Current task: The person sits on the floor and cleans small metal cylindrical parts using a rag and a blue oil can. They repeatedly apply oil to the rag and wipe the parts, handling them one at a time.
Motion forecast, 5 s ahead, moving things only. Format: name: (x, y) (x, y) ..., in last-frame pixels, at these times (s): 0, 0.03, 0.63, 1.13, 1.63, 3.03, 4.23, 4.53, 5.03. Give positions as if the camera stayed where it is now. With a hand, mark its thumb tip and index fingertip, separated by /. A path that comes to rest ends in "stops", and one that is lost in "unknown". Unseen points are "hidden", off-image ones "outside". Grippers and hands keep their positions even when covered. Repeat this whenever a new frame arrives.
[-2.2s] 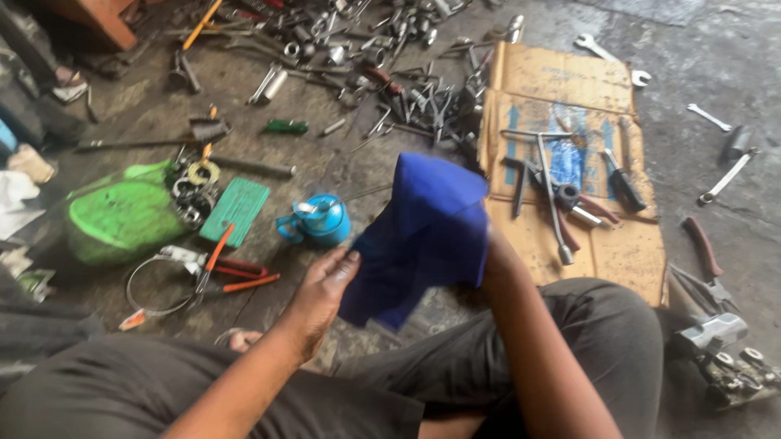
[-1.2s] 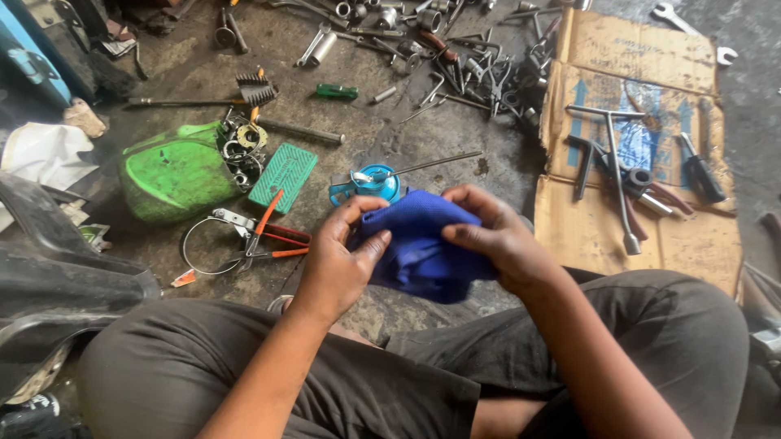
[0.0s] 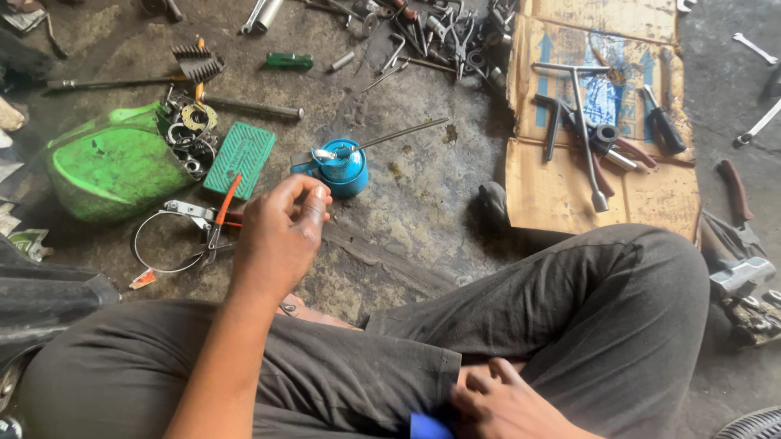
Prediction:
blue cloth: (430, 427) (427, 425) (458, 379) (458, 379) (458, 379) hidden hidden hidden hidden
dark oily rag: (492, 204) (492, 204) (492, 204) (481, 196) (459, 165) (428, 119) (438, 110) (439, 108) (442, 96)
left hand: (323, 192)/(323, 197) (325, 193)/(325, 197) (308, 156)/(299, 152) (301, 162)/(296, 150) (308, 161)/(298, 155) (299, 169)/(303, 181) stops
right hand: (470, 427)/(473, 421) (468, 425)/(471, 418) (490, 194)/(510, 180) (488, 216)/(484, 195) (456, 189)/(462, 165) (459, 121)/(438, 119) (475, 111)/(457, 95) (479, 107)/(460, 92) (481, 97)/(460, 81)

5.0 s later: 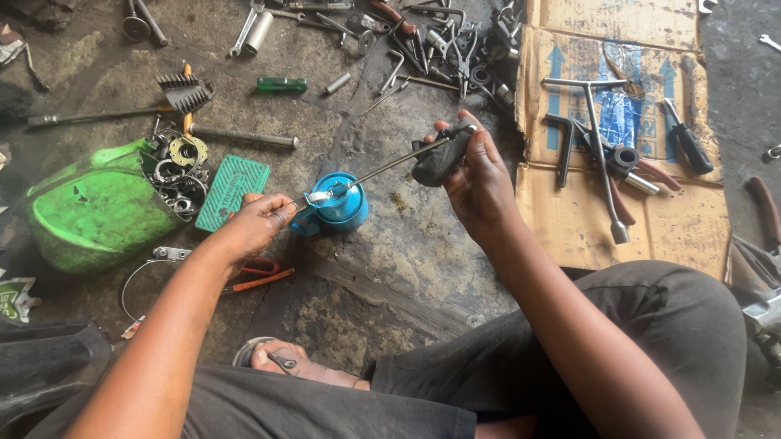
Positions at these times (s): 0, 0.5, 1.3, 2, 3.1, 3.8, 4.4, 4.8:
dark oily rag: (442, 157) (453, 145) (435, 142) (432, 159) (407, 172) (417, 164) (421, 158) (428, 147)
right hand: (485, 132)/(462, 113) (499, 123)/(472, 106) (468, 123)/(459, 107) (463, 135)/(452, 126) (441, 145)/(420, 137) (457, 136)/(433, 129) (463, 133)/(439, 125) (472, 120)/(451, 113)

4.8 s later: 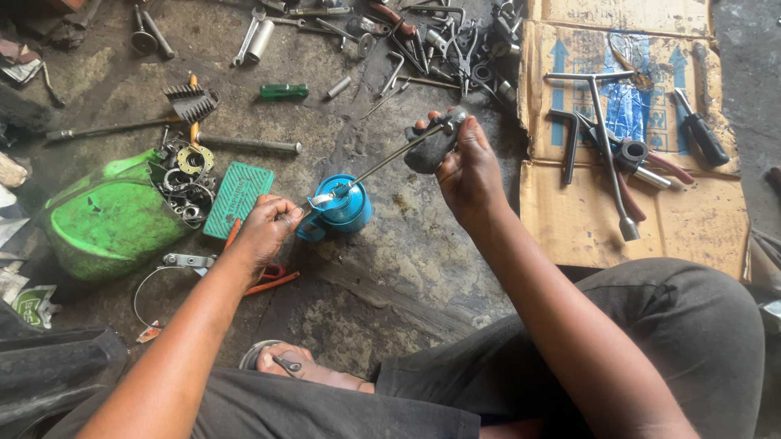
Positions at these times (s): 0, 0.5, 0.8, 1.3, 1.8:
dark oily rag: (431, 146) (469, 123) (490, 133) (454, 242) (453, 255)
left hand: (300, 214)/(299, 223) (299, 220)/(298, 229) (315, 216)/(299, 192) (453, 279)/(432, 227) (445, 281)/(443, 267)
right hand: (475, 118)/(454, 112) (523, 99)/(492, 87) (543, 104)/(510, 80) (496, 208)/(478, 206) (485, 202)/(479, 225)

